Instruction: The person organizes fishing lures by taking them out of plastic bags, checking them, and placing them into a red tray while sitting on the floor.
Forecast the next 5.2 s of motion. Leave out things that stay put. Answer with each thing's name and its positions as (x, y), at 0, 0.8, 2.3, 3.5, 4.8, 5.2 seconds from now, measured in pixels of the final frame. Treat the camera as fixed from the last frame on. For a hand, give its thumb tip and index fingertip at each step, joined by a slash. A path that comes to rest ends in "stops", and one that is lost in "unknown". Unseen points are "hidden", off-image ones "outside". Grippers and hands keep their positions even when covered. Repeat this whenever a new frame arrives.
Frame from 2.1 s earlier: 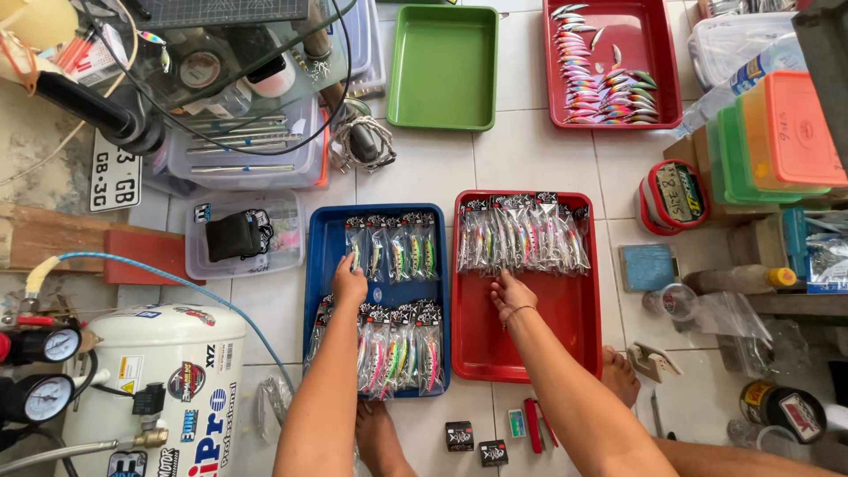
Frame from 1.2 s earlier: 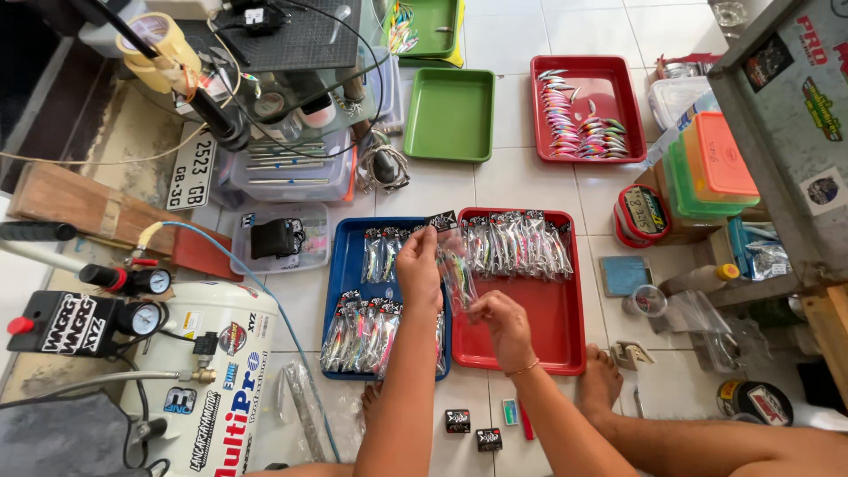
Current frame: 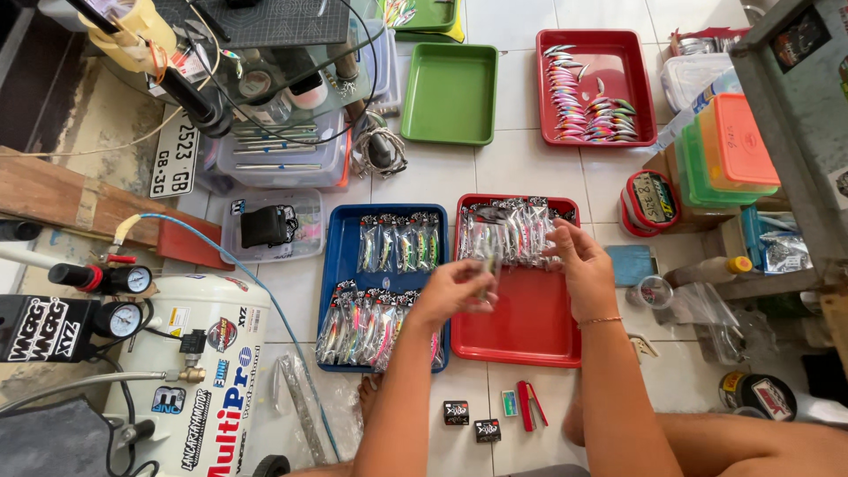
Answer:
bagged olive-green lure: (485, 254) (350, 244) stops
bagged lime-green lure: hidden (486, 241) (492, 270) (464, 244) (370, 248) (370, 248)
bagged yellow-green lure: hidden hidden hidden hidden (506, 255) (499, 294)
left hand: (492, 278)/(488, 269) (352, 267)/(344, 258) (478, 229)/(487, 226) (466, 268)/(458, 257) (399, 259)/(395, 253) (479, 308)/(475, 301)
right hand: (558, 226)/(554, 223) (485, 258)/(483, 264) (554, 252)/(520, 261) (562, 232)/(558, 225) (508, 283)/(509, 287) (498, 328)/(500, 332)

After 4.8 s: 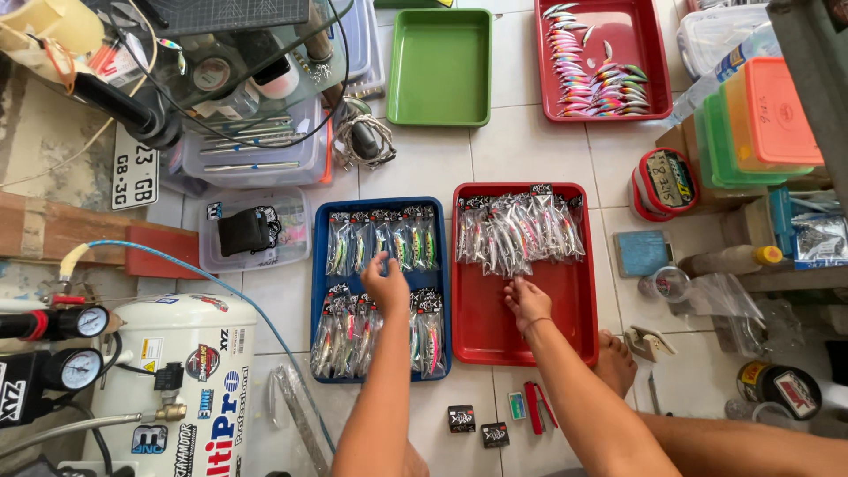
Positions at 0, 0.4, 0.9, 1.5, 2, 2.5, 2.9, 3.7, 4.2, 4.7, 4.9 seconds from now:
bagged yellow-green lure: (513, 248) (506, 291) (531, 287) (497, 306) (538, 362) (474, 268) (347, 245) (340, 245) (348, 248) stops
bagged pink-red lure: hidden hidden hidden hidden hidden (517, 279) (513, 267) (504, 263) (506, 282) (487, 292) (530, 332)
left hand: (395, 263)/(391, 255) (486, 308)/(480, 300) (503, 304)/(499, 309) (459, 253)/(487, 258) (539, 280)/(542, 294) (476, 279)/(469, 269) (358, 265)/(351, 257) (340, 276)/(331, 275) (376, 261)/(372, 261) (448, 253)/(452, 245) (495, 272)/(500, 264)
right hand: (515, 276)/(516, 280) (506, 326)/(508, 330) (559, 313)/(553, 321) (549, 288)/(524, 302) (548, 282)/(549, 280) (575, 253)/(571, 245) (533, 296)/(534, 291) (514, 293)/(530, 280) (516, 310)/(523, 297) (525, 332)/(518, 310) (556, 275)/(549, 257)

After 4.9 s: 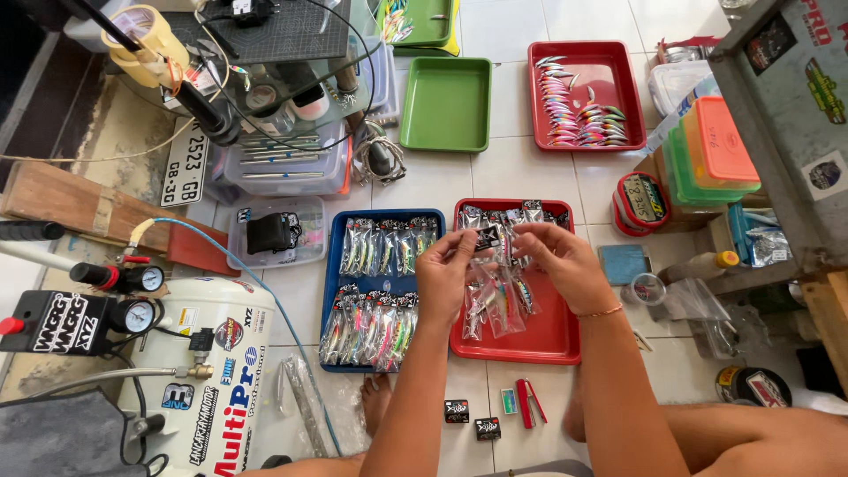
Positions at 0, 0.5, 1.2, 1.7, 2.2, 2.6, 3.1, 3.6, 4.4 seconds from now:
bagged pink-red lure: (498, 282) (523, 265) (419, 246) (364, 245) (350, 247) stops
bagged pink lure: hidden hidden hidden hidden (474, 244) (474, 243) (492, 257) (484, 285) (520, 274)
left hand: (470, 232)/(476, 229) (527, 254)/(519, 241) (426, 265)/(418, 258) (372, 270)/(366, 265) (384, 266)/(376, 261) (427, 281)/(420, 276) (464, 269)/(463, 276) (480, 236)/(490, 249) (521, 297)/(517, 290)
right hand: (520, 239)/(517, 230) (547, 217)/(546, 219) (531, 237)/(532, 235) (496, 274)/(497, 270) (474, 271)/(475, 269) (472, 262)/(472, 268) (507, 279)/(512, 280) (528, 237)/(514, 238) (547, 233)/(551, 238)

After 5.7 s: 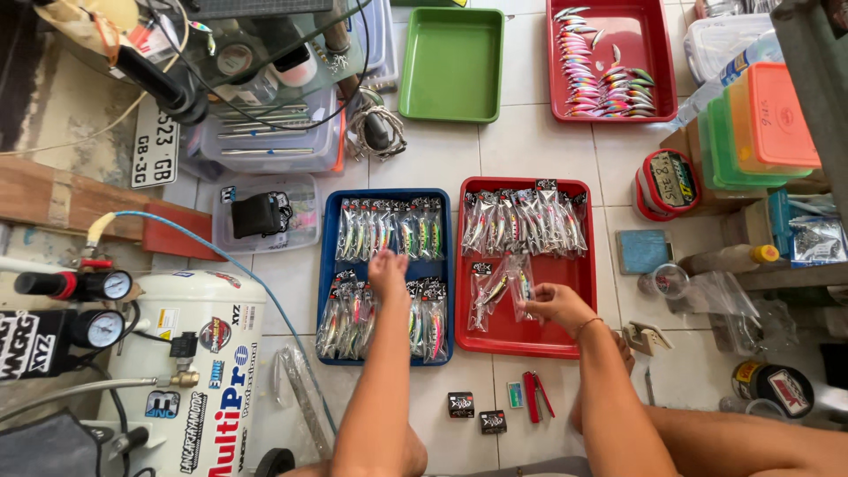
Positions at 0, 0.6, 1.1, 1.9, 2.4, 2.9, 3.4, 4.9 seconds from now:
bagged pink lure: (384, 231) (396, 249) (396, 249) hidden hidden hidden hidden hidden
bagged dark striped lure: (521, 286) (542, 312) (557, 322) (399, 231) (392, 231) stops
bagged gold-brown lure: (497, 285) hidden hidden (508, 278) (508, 289) (507, 276) (589, 355) (410, 235)
left hand: (390, 252)/(384, 254) (542, 250)/(542, 247) (557, 253)/(557, 251) (411, 250)/(397, 247) (396, 258)/(380, 254) (470, 221)/(470, 220) (569, 264)/(563, 252) (414, 259)/(403, 260)
right hand: (520, 310)/(528, 300) (572, 249)/(559, 240) (561, 251)/(562, 252) (499, 293)/(519, 299) (499, 311)/(511, 312) (509, 306)/(521, 286) (575, 251)/(573, 254) (480, 329)/(499, 319)

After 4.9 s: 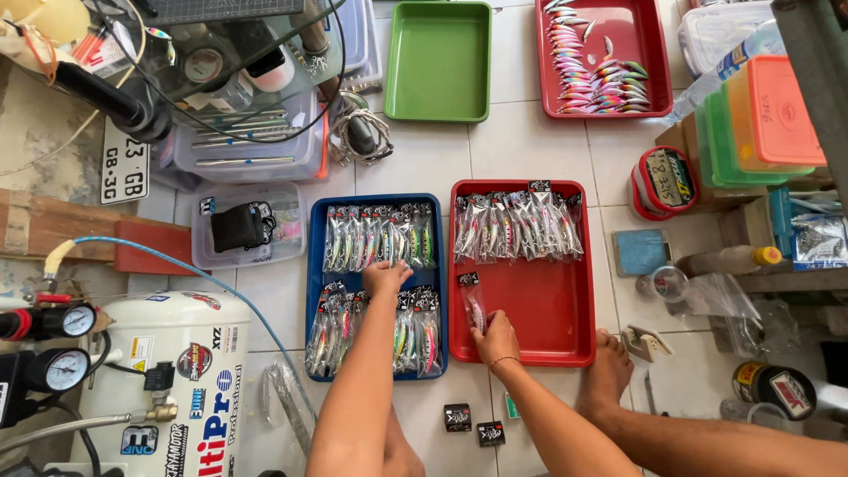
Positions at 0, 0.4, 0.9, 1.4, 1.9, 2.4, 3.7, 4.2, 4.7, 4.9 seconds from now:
bagged white-pink lure: (473, 302) (484, 301) (505, 293) (580, 380) (577, 312) (425, 254) (407, 267) stops
bagged red-headed lure: hidden hidden hidden hidden hidden (536, 236) (479, 269) (580, 394) (576, 394) (580, 297)
left hand: (401, 262)/(389, 262) (390, 265)/(385, 267) (482, 232)/(487, 231) (568, 285)/(574, 284) (582, 332)/(571, 309) (440, 272)/(428, 263) (449, 229)/(453, 238) (548, 307)/(549, 303) (568, 298)/(570, 298) (565, 338)/(555, 314)
right hand: (471, 331)/(489, 320) (482, 326)/(490, 323) (510, 328)/(520, 308) (579, 260)/(577, 263) (601, 227)/(603, 235) (524, 270)/(528, 266) (501, 300)/(504, 300) (582, 270)/(572, 271) (567, 267)/(570, 269) (612, 225)/(616, 228)

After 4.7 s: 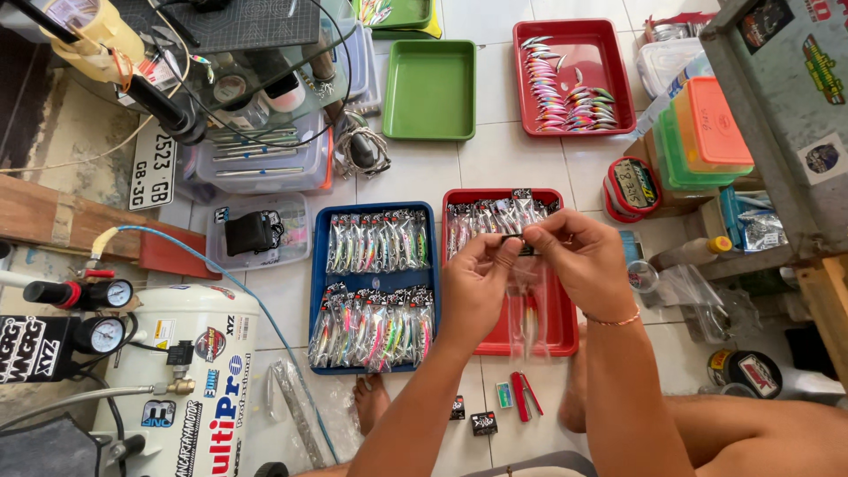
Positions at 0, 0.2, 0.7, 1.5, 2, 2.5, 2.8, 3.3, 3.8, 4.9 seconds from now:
bagged red-headed lure: (529, 302) (537, 246) (411, 242) (408, 242) (408, 242) (408, 242) (408, 242) (408, 242) hidden hidden
bagged white spotted lure: hidden hidden (539, 224) (537, 228) (455, 228) (482, 303) (501, 310) (508, 249) (404, 232) (393, 243)
left hand: (525, 242)/(528, 245) (532, 292)/(526, 277) (418, 266)/(410, 263) (415, 275)/(412, 273) (426, 213)/(427, 222) (454, 238)/(477, 244) (501, 244)/(518, 253) (522, 256)/(505, 253) (401, 253)/(405, 256) (396, 267)/(395, 269)
right hand: (528, 226)/(531, 229) (566, 197)/(569, 201) (519, 249)/(522, 246) (531, 248)/(535, 250) (481, 267)/(482, 268) (519, 224)/(504, 212) (510, 237)/(513, 241) (527, 211)/(529, 211) (551, 228)/(554, 228) (538, 253)/(539, 257)

